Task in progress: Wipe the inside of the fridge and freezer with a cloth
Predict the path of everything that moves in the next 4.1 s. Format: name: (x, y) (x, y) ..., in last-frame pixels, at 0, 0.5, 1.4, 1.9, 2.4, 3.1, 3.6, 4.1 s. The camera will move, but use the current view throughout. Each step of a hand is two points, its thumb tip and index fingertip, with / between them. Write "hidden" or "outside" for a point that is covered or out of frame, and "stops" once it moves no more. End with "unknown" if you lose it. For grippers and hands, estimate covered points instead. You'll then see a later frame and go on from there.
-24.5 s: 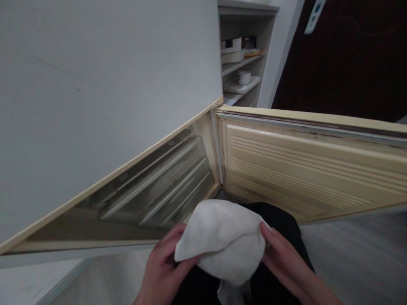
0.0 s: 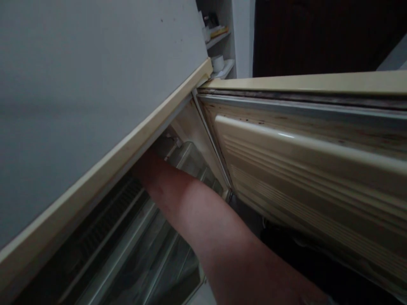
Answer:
white cleaning cloth: hidden hidden (277, 228) (339, 242) (349, 242) (356, 241) (346, 224) (375, 235)
translucent plastic freezer drawer: (130, 237) (130, 237) (130, 237) (130, 237) (130, 237) (137, 262) (162, 294) (197, 301)

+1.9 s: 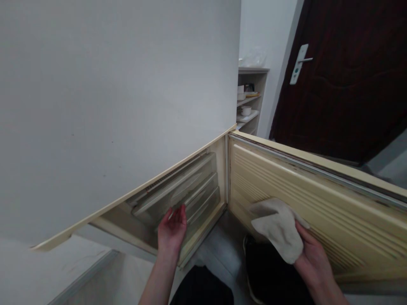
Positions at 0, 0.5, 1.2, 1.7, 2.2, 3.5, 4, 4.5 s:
white cleaning cloth: (279, 228) (283, 227) (286, 227) (288, 223) (297, 228) hidden hidden (161, 221)
translucent plastic freezer drawer: (177, 190) (177, 190) (179, 191) (190, 201) (197, 220) (200, 230) stops
left hand: (174, 212)/(175, 208) (172, 199)/(178, 196) (177, 197)/(181, 197) (195, 216)/(196, 214) (224, 249)/(217, 239) (213, 246)/(243, 246) unknown
right hand: (287, 226)/(281, 216) (288, 223)/(284, 213) (291, 222)/(288, 213) (294, 221)/(291, 211) (302, 227)/(297, 218) unknown

